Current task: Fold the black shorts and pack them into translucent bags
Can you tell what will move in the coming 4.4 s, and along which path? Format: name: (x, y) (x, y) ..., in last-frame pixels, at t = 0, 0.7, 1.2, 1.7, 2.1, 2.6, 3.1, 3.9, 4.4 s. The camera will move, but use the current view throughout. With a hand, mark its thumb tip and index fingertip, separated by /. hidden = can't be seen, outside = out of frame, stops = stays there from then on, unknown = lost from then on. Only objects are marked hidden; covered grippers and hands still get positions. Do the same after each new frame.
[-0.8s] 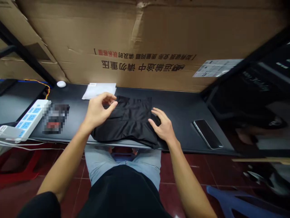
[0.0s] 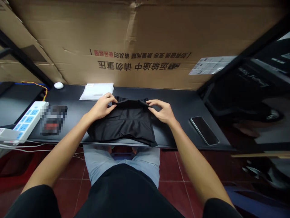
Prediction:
black shorts: (125, 122) (124, 126) (122, 120) (123, 116) (121, 117) (121, 117) (125, 119) (125, 118) (127, 116)
left hand: (115, 105)/(117, 104) (104, 141)/(109, 131) (95, 126)/(95, 124) (100, 109)/(98, 107) (96, 111)/(91, 112) (93, 119)/(90, 118) (106, 104)/(104, 105) (118, 115)/(112, 116) (119, 114)/(115, 114)
right hand: (149, 107)/(149, 106) (150, 143)/(146, 132) (155, 126)/(153, 127) (150, 108)/(152, 112) (148, 108)/(151, 107) (115, 130)/(111, 117) (113, 131)/(112, 118) (133, 125)/(127, 120) (125, 128)/(122, 118)

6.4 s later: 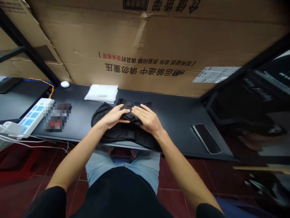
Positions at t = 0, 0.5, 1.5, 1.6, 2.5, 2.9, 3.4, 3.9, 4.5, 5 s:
black shorts: (131, 114) (135, 119) (134, 120) (134, 120) (155, 125) (147, 141) (139, 141) (133, 134) (131, 122) (131, 116)
translucent bag: (102, 93) (104, 92) (105, 93) (106, 93) (130, 118) (131, 119) (133, 120) (132, 116) (131, 110) (131, 110)
left hand: (131, 109)/(130, 106) (96, 98)/(98, 96) (99, 98)/(96, 97) (100, 98)/(97, 97) (130, 128)/(124, 128) (130, 130)/(125, 128) (129, 130)/(125, 129) (121, 124)/(122, 124) (123, 118)/(123, 118) (124, 117)/(123, 118)
right hand: (140, 118)/(131, 110) (143, 124)/(134, 115) (143, 124)/(132, 112) (143, 125)/(132, 112) (158, 127)/(156, 115) (149, 139)/(144, 133) (140, 143)/(133, 134) (139, 136)/(131, 126) (136, 127)/(130, 114) (136, 118)/(130, 111)

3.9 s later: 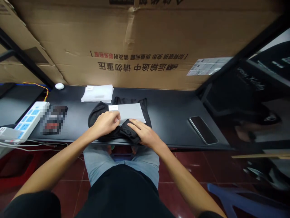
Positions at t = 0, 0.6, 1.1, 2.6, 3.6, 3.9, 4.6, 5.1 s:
black shorts: (130, 131) (128, 119) (127, 113) hidden hidden hidden hidden hidden
translucent bag: (128, 113) (126, 107) (127, 107) (126, 110) (124, 108) (124, 108) (146, 92) (167, 94)
left hand: (118, 122)/(119, 122) (119, 115)/(119, 116) (120, 115)/(119, 116) (119, 115)/(110, 119) (115, 110)/(107, 118) (112, 107)/(105, 116) (125, 117)/(126, 117) (118, 124)/(121, 114)
right hand: (136, 133)/(127, 123) (133, 124)/(126, 112) (132, 115)/(126, 108) (117, 120)/(115, 119) (132, 117)/(131, 118) (142, 117)/(140, 118) (159, 103)/(152, 87) (168, 101)/(163, 93)

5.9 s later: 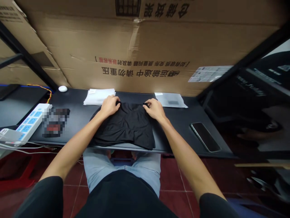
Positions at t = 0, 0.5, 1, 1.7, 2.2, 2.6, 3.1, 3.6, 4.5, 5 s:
black shorts: (126, 125) (125, 128) (123, 131) (121, 131) (121, 131) (122, 126) (122, 123) (119, 123) (131, 124) (127, 124)
left hand: (120, 103)/(120, 101) (113, 115)/(116, 113) (110, 141)/(117, 126) (95, 141)/(99, 141) (95, 138)/(97, 137) (97, 125)/(97, 126) (99, 115)/(95, 112) (93, 120)/(89, 122) (123, 127)/(123, 123) (118, 124)/(111, 128)
right hand: (143, 104)/(144, 104) (151, 118)/(149, 117) (148, 140)/(143, 129) (151, 143)/(147, 141) (147, 148)/(145, 143) (151, 128)/(152, 132) (146, 116)/(150, 115) (115, 134)/(112, 124) (135, 133)/(129, 127) (131, 135)/(126, 129)

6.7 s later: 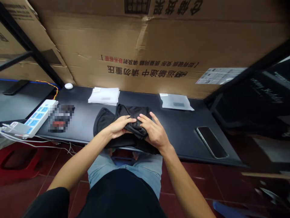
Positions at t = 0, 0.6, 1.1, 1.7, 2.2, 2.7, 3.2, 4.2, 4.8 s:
black shorts: (135, 127) (138, 127) (137, 134) (129, 138) (131, 124) (133, 122) hidden hidden hidden
translucent bag: (104, 96) (106, 95) (124, 108) (136, 117) (134, 112) (138, 116) (137, 118) (132, 115) (182, 91)
left hand: (137, 118)/(135, 117) (98, 100)/(97, 101) (113, 112)/(116, 111) (119, 123)/(126, 124) (122, 120)/(125, 121) (127, 126)/(128, 123) (123, 127)/(119, 132) (119, 120)/(115, 124) (130, 131)/(134, 121)
right hand: (145, 130)/(137, 125) (147, 132)/(137, 122) (139, 134)/(130, 129) (133, 138)/(124, 136) (139, 124)/(132, 112) (137, 123)/(131, 114) (127, 131)/(126, 131) (150, 121)/(150, 124) (182, 101)/(177, 86)

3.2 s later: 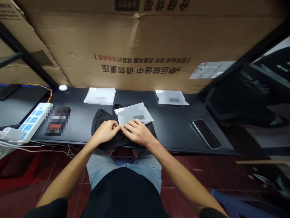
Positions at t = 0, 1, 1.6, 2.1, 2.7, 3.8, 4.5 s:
translucent bag: (134, 115) (130, 113) (177, 86) (176, 95) stops
black shorts: (123, 132) (123, 132) (123, 132) (123, 132) (126, 125) (124, 129) (124, 122)
left hand: (121, 126)/(117, 131) (117, 118)/(113, 123) (129, 129)/(132, 119) (120, 109)/(117, 99) (113, 114)/(117, 111) (98, 140)/(102, 136) (102, 117)/(97, 112)
right hand: (126, 129)/(125, 129) (148, 118)/(147, 121) (178, 96)/(172, 82) (155, 100)/(154, 93) (148, 112)/(149, 111) (153, 127)/(155, 133) (150, 118)/(154, 112)

